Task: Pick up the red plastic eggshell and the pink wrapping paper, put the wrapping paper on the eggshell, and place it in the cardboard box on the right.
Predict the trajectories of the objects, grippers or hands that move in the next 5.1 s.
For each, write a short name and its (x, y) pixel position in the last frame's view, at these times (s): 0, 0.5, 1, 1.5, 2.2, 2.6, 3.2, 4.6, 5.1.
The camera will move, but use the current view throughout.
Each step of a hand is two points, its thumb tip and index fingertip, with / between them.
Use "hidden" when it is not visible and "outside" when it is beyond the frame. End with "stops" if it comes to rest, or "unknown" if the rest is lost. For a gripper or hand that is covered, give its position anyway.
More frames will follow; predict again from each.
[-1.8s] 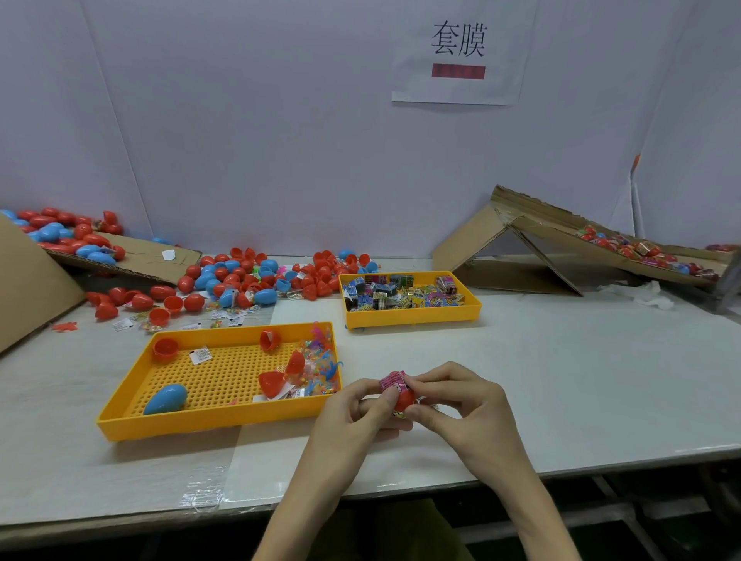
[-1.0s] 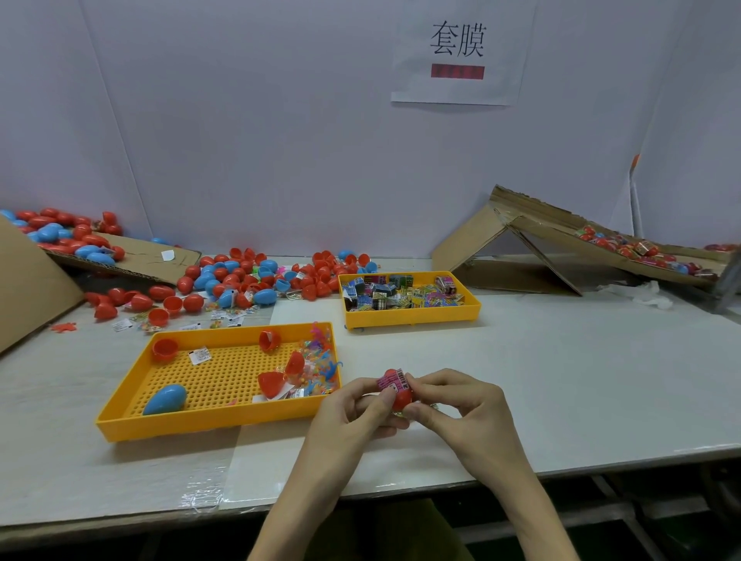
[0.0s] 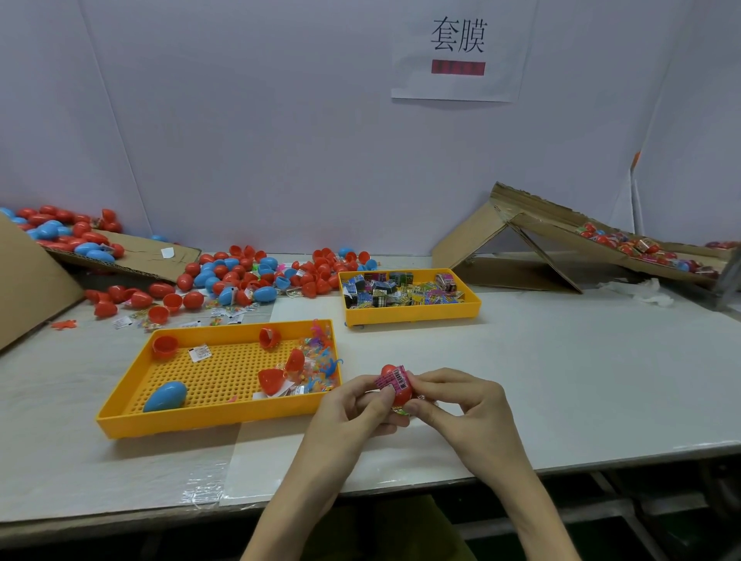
red plastic egg: (396, 386) (394, 385) (402, 390) (411, 389) (411, 390) (409, 394) (412, 394) (410, 391) (412, 401)
pink wrapper sleeve: (396, 382) (395, 385) (402, 392) (409, 392) (410, 390) (409, 394) (411, 394) (410, 392) (411, 401)
left hand: (392, 387)/(401, 378) (391, 386)/(393, 360) (393, 385)/(403, 369) (407, 395)/(408, 371) (403, 396)/(401, 369) (404, 403)/(402, 383) (400, 401)/(402, 383) (398, 389)/(401, 365) (407, 408)/(407, 372)
right hand: (404, 404)/(401, 376) (403, 399)/(400, 374) (414, 395)/(415, 386) (419, 395)/(417, 366) (424, 396)/(423, 371) (418, 398)/(420, 373) (423, 397)/(426, 377) (415, 401)/(410, 367) (413, 412)/(416, 393)

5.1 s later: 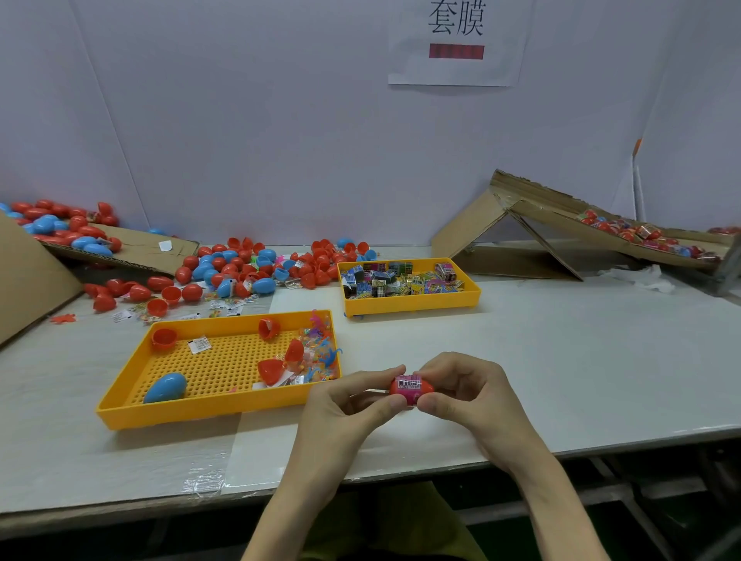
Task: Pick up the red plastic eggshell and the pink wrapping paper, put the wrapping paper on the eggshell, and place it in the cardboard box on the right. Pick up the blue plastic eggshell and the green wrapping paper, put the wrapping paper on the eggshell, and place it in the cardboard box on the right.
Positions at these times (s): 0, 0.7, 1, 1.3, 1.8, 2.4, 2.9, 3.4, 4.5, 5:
red plastic egg: (411, 389) (443, 343) (436, 337) (457, 234) hidden hidden hidden hidden hidden hidden
pink wrapper sleeve: (410, 389) (447, 345) (437, 337) (457, 234) hidden hidden hidden hidden hidden hidden
left hand: (406, 395)/(406, 360) (397, 384)/(407, 373) (395, 389)/(412, 385) (404, 396)/(419, 391) (399, 400)/(411, 379) (404, 402)/(406, 370) (408, 399)/(406, 371) (405, 374)/(405, 365) (402, 386)/(406, 392) (403, 389)/(401, 402)
right hand: (412, 399)/(415, 380) (445, 356)/(452, 334) (448, 340)/(441, 333) (462, 236)/(460, 234) (432, 314)/(417, 313) (411, 388)/(409, 361) (415, 384)/(416, 358) (428, 370)/(435, 339) (413, 384)/(410, 385) (413, 394)/(414, 391)

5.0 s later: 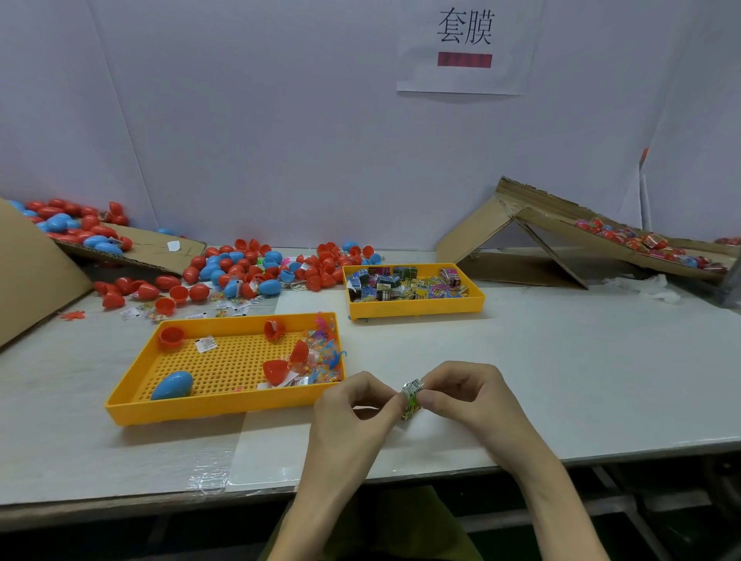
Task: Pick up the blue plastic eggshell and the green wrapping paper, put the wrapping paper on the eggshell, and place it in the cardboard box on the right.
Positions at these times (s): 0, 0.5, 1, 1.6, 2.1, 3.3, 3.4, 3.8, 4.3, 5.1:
blue plastic egg: (173, 386) (173, 386) (173, 386) (173, 386) (173, 378) (379, 370) (380, 371) (386, 376) (390, 381) (397, 388)
green wrapper sleeve: (411, 396) (405, 403) (410, 406) (410, 376) (413, 377) (421, 368) (420, 368) (415, 374) (410, 382) (416, 389)
left hand: (407, 393)/(404, 406) (401, 392)/(396, 394) (400, 400)/(401, 399) (386, 383)/(388, 382) (204, 369)/(203, 351) (387, 374)/(378, 346) (390, 375)/(382, 350) (394, 379)/(386, 356) (399, 386)/(394, 364) (409, 391)/(403, 369)
right hand: (416, 397)/(417, 395) (412, 398)/(401, 392) (411, 400)/(402, 399) (424, 383)/(410, 365) (423, 381)/(413, 366) (440, 375)/(422, 361) (438, 377)/(421, 361) (434, 376)/(416, 363) (428, 378)/(410, 368) (425, 384)/(423, 381)

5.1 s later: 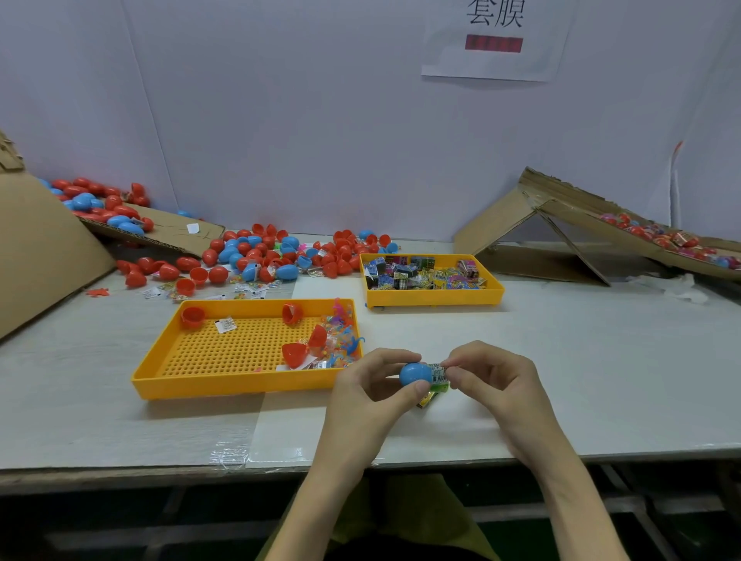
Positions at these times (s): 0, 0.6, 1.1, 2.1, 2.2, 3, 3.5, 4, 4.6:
right hand: (445, 373)/(443, 370) (446, 375)/(441, 372) (440, 378)/(437, 376) (446, 374)/(443, 370) (445, 376)/(442, 370) (445, 375)/(442, 366) (444, 374)/(438, 369) (441, 376)/(437, 372) (431, 378)/(445, 372)

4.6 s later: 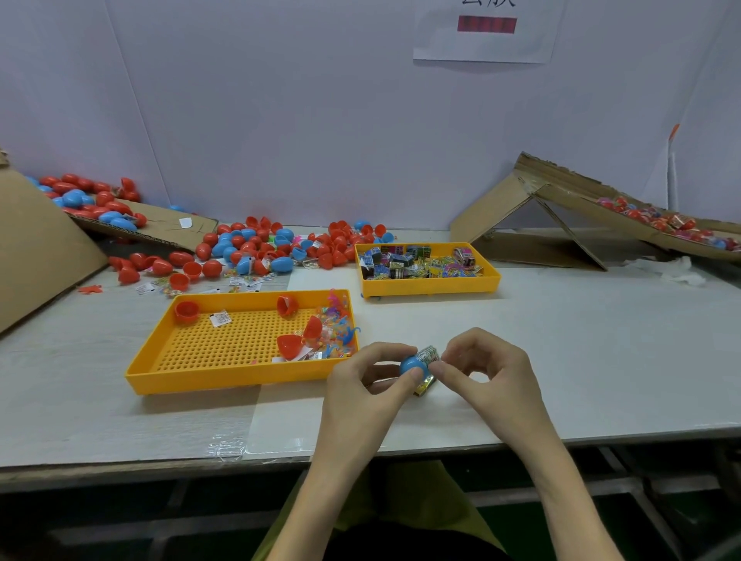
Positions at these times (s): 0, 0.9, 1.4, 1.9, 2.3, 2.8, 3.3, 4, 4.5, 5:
green wrapper sleeve: (426, 357) (413, 345) (419, 344) (415, 344) (414, 341) (417, 346) stops
left hand: (422, 366)/(420, 351) (416, 357)/(407, 347) (414, 360)/(411, 347) (408, 350)/(413, 342) (404, 352)/(413, 348) (407, 358)/(415, 349) (400, 348)/(423, 347) (403, 344)/(428, 349) (404, 349)/(433, 351) (409, 353)/(428, 354)
right hand: (427, 366)/(441, 359) (409, 381)/(425, 339) (416, 382)/(429, 352) (416, 382)/(430, 346) (416, 380)/(432, 340) (421, 382)/(433, 349) (413, 382)/(428, 341) (415, 382)/(429, 347) stops

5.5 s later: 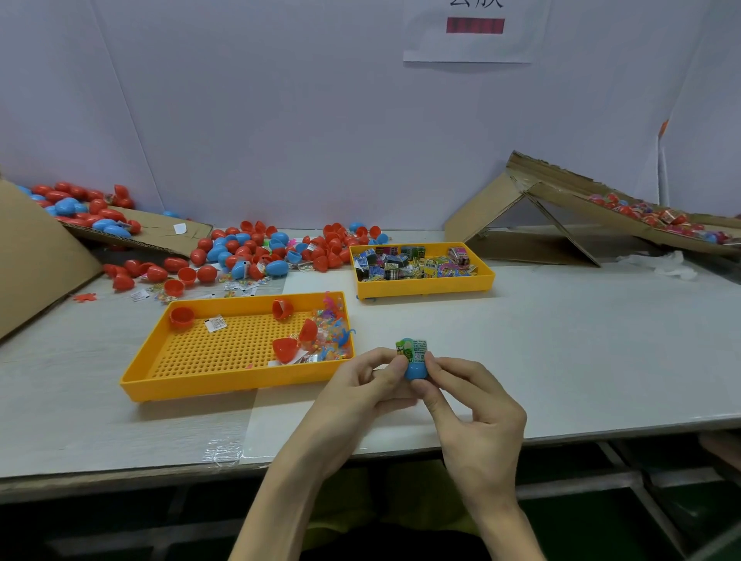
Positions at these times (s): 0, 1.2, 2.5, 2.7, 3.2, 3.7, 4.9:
green wrapper sleeve: (411, 350) (410, 352) (427, 365) (427, 366) (421, 355) (413, 349) (416, 359)
left hand: (405, 356)/(420, 361) (403, 354)/(420, 358) (415, 359)/(426, 345) (413, 362)/(426, 346) (417, 366)/(415, 350) (409, 362)/(417, 362) (421, 370)/(422, 352)

